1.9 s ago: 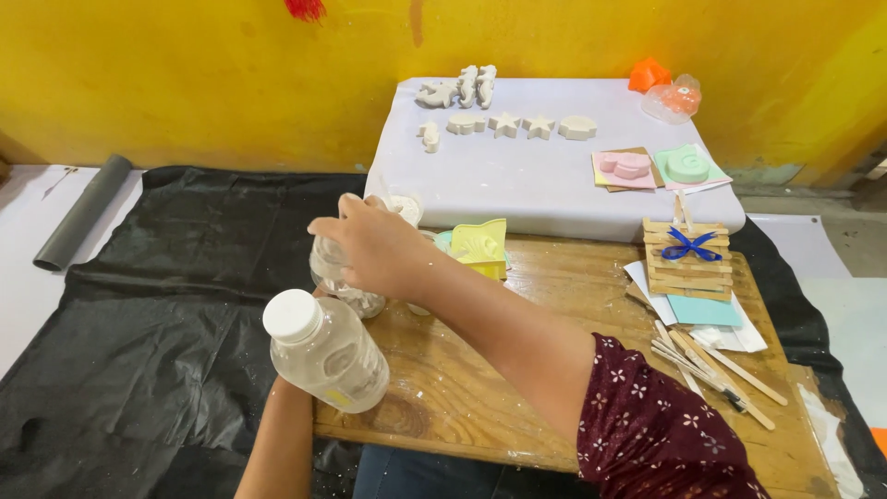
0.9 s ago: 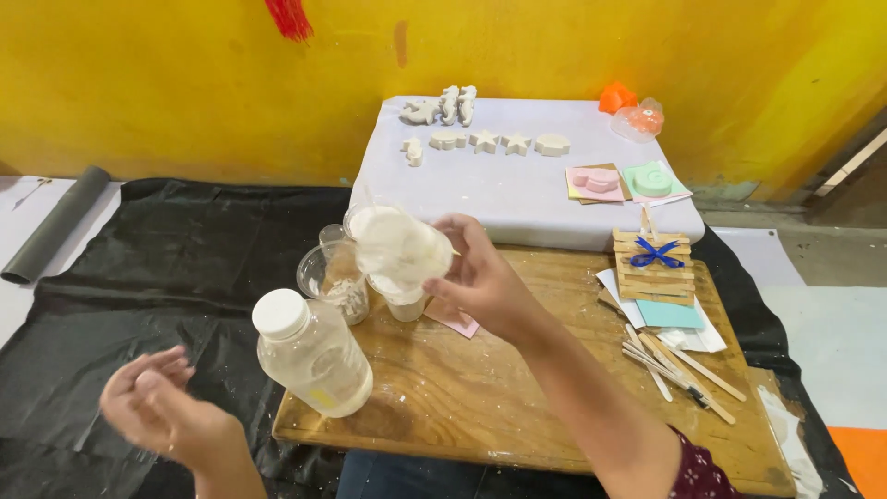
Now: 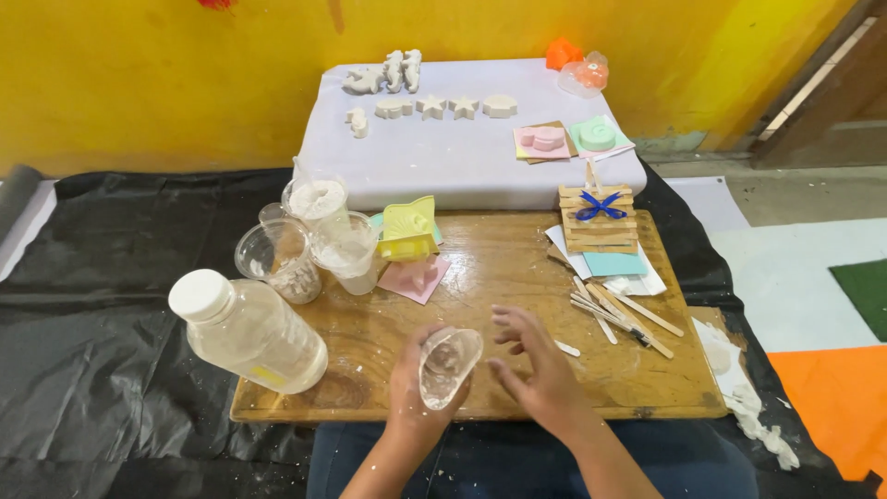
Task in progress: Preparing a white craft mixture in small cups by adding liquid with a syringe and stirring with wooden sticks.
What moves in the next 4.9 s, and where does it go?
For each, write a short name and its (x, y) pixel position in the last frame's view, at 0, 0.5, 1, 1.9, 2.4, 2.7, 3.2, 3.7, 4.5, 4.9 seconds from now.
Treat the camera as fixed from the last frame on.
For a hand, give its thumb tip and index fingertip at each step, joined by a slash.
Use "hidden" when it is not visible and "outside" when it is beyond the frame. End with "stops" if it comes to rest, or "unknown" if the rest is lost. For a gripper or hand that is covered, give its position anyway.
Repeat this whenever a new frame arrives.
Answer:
small clear plastic mixing cup: (446, 366) (419, 335) (437, 339) (453, 355) (457, 354) (455, 356) (458, 354) (459, 353) (456, 353) (438, 344)
small metal whisk with black handle: (613, 319) (608, 314) (602, 312) (473, 336) (478, 338) (463, 345) (472, 339) (475, 343) (468, 349) (462, 326)
left hand: (474, 374)/(442, 330) (440, 340)/(417, 310) (450, 350)/(432, 309) (460, 339)/(462, 317) (470, 370)/(459, 323) (474, 369)/(460, 324) (473, 364)/(456, 323) (466, 354)/(456, 322) (468, 365)/(450, 320) (458, 350)/(435, 303)
right hand: (486, 365)/(488, 322) (634, 323)/(636, 308) (623, 325)/(619, 322) (482, 327)/(497, 340) (490, 336)/(500, 346) (475, 337)/(481, 349) (485, 337)/(495, 346) (489, 337)/(491, 341) (488, 345)/(489, 364) (498, 328)/(484, 331)

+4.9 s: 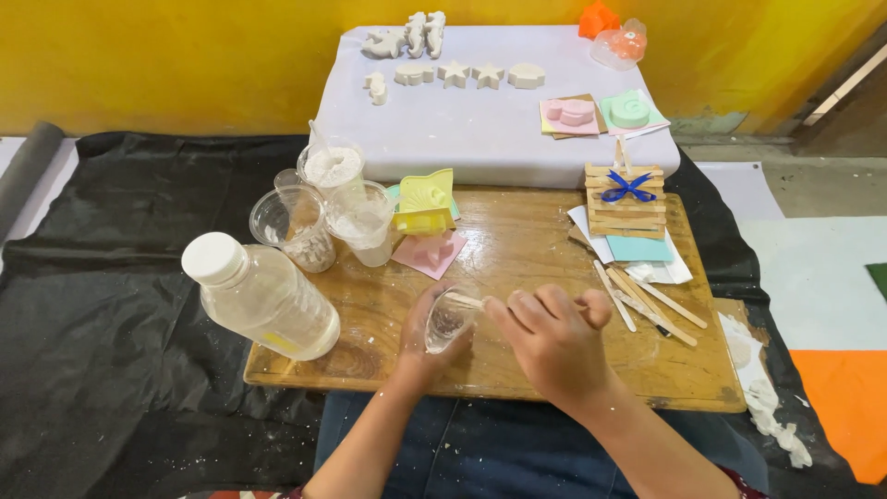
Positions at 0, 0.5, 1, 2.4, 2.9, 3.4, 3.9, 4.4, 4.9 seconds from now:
small clear plastic mixing cup: (449, 320) (460, 329) (460, 331) (246, 211) (265, 211) (271, 208) stops
small metal whisk with black handle: (475, 304) (470, 307) (477, 310) (534, 281) stops
left hand: (469, 327)/(448, 279) (482, 366)/(474, 318) (479, 358)/(482, 340) (197, 215)/(228, 206) (213, 215)/(278, 202) (256, 233)/(284, 201) (259, 229)/(270, 204) (261, 233)/(270, 200) (259, 238)/(273, 204)
right hand: (513, 308)/(498, 310) (509, 300)/(490, 302) (546, 300)/(499, 313) (550, 290)/(542, 286) (546, 291)/(538, 286) stops

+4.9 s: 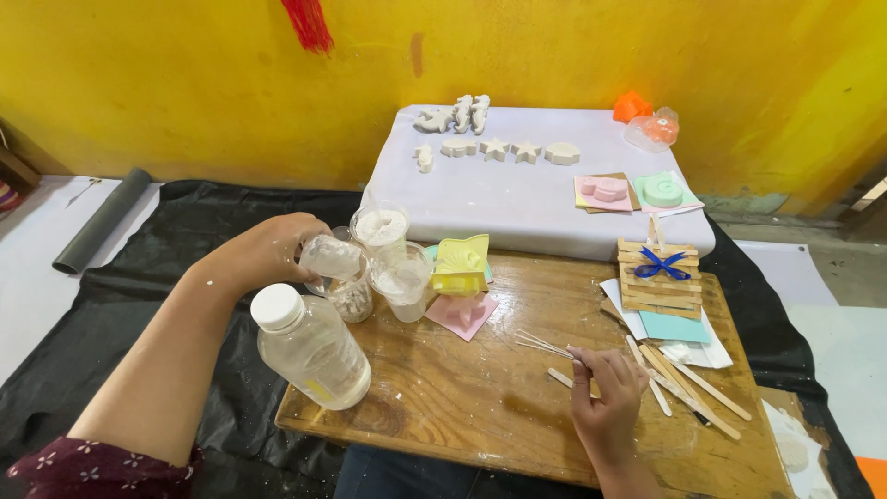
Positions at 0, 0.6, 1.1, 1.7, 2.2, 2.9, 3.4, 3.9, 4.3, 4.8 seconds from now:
small clear plastic mixing cup: (331, 258) (127, 225) (439, 407) (502, 391) (473, 376) (463, 365) (460, 359) stops
small metal whisk with black handle: (560, 351) (562, 350) (576, 338) (518, 372) (467, 354) (451, 335) stops
left hand: (315, 285)/(330, 255) (174, 240)/(147, 197) (463, 436)/(452, 364) (508, 428)/(497, 363) (494, 406)/(462, 335) (478, 394)/(451, 342) (474, 380)/(450, 341) (477, 381)/(449, 337) (476, 380)/(450, 332) (478, 382)/(439, 334)
right hand: (575, 361)/(568, 355) (577, 360)/(570, 355) (598, 355)/(587, 344) (533, 375)/(525, 372) (477, 343)/(460, 329) (422, 262)/(412, 274) (426, 269)/(422, 274) (425, 251)/(419, 269) (448, 242)/(437, 259) (466, 240)/(452, 251)

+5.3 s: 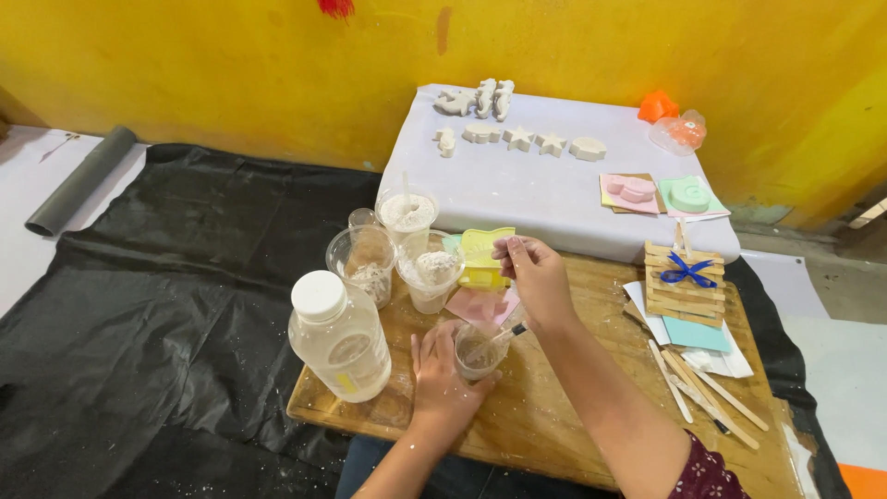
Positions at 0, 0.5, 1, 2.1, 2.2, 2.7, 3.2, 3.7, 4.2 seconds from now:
clear plastic spoon: (463, 258) (467, 255) (509, 309) (436, 274) (437, 273) (453, 265) (459, 259) (465, 263) (505, 304)
left hand: (498, 377)/(459, 329) (488, 370)/(448, 324) (487, 369)/(448, 326) (478, 369)/(452, 319) (481, 367)/(456, 322) stops
right hand: (514, 239)/(496, 247) (521, 239)/(504, 243) (562, 285)/(543, 293) (451, 266)/(443, 273) (447, 260)/(446, 272) (487, 243)/(472, 258) (512, 248)/(496, 251) (517, 251)/(501, 252) (559, 283)/(544, 290)

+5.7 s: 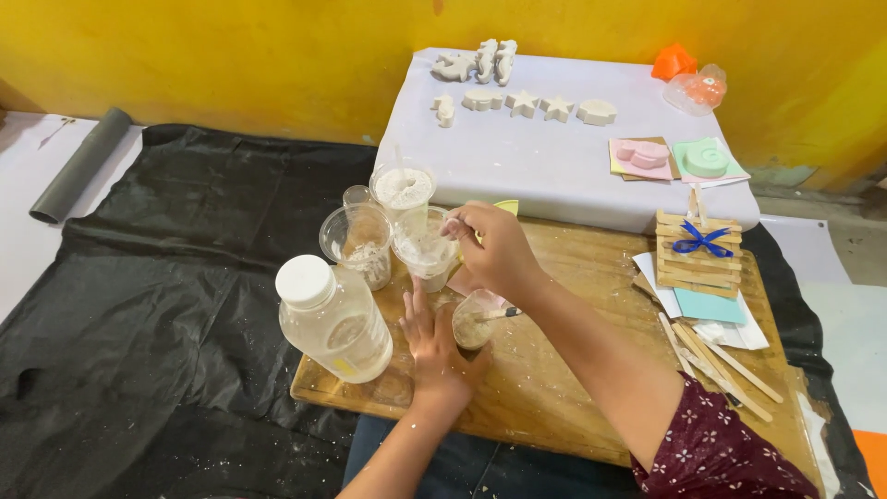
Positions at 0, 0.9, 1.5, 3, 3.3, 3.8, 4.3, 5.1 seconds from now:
small clear plastic mixing cup: (475, 323) (476, 321) (472, 321) (557, 366) (568, 370) stops
small metal whisk with black handle: (493, 315) (493, 315) (493, 315) (581, 349) (594, 371) (604, 364) stops
clear plastic spoon: (443, 238) (457, 236) (505, 291) (461, 245) stops
left hand: (489, 340)/(456, 304) (492, 338)/(457, 306) (490, 342)/(451, 305) (568, 395)/(549, 351) (580, 401)/(568, 349) (580, 409)/(569, 352) (442, 390)/(417, 394) (387, 345)/(288, 323)
right hand: (455, 222)/(448, 238) (514, 212)/(496, 217) (545, 267)/(529, 277) (604, 349)/(600, 345) (620, 378)/(612, 376) (630, 368)/(625, 365) (624, 352)/(629, 328) (308, 297)/(274, 259)

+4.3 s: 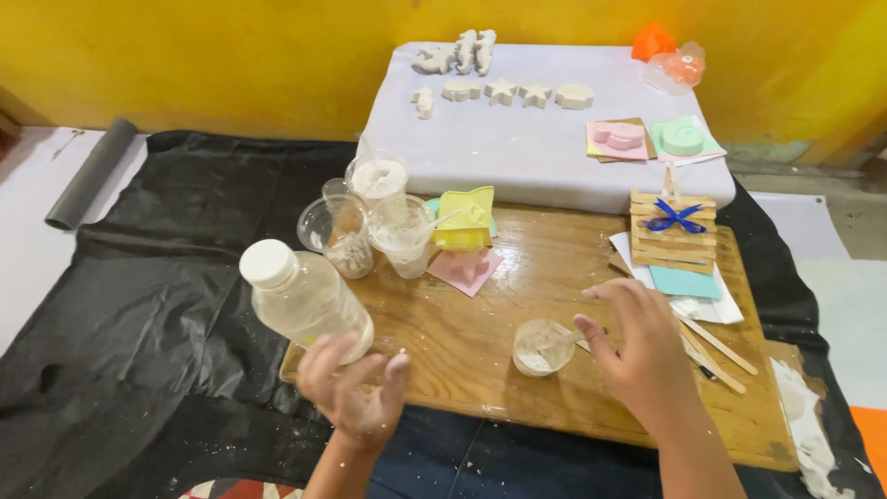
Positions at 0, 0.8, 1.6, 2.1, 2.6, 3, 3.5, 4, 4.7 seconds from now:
clear plastic water bottle: (313, 306) (306, 299) (311, 304) (342, 351) (472, 408) (492, 397) (490, 386) stops
white bottle cap: (268, 263) (267, 247) (418, 330) stops
left hand: (403, 357)/(380, 362) (360, 322)/(267, 303) (368, 319)/(253, 302) (394, 379)/(294, 332) (491, 460)/(451, 360) (498, 456)/(477, 348) (489, 450)/(488, 338) stops
right hand: (579, 320)/(586, 299) (269, 271)/(234, 237) (385, 358)/(385, 307) (371, 395)/(391, 327) (466, 474)/(499, 397) (468, 453)/(501, 388) (451, 446)/(480, 392) (445, 446)/(478, 388) (448, 438)/(477, 387)

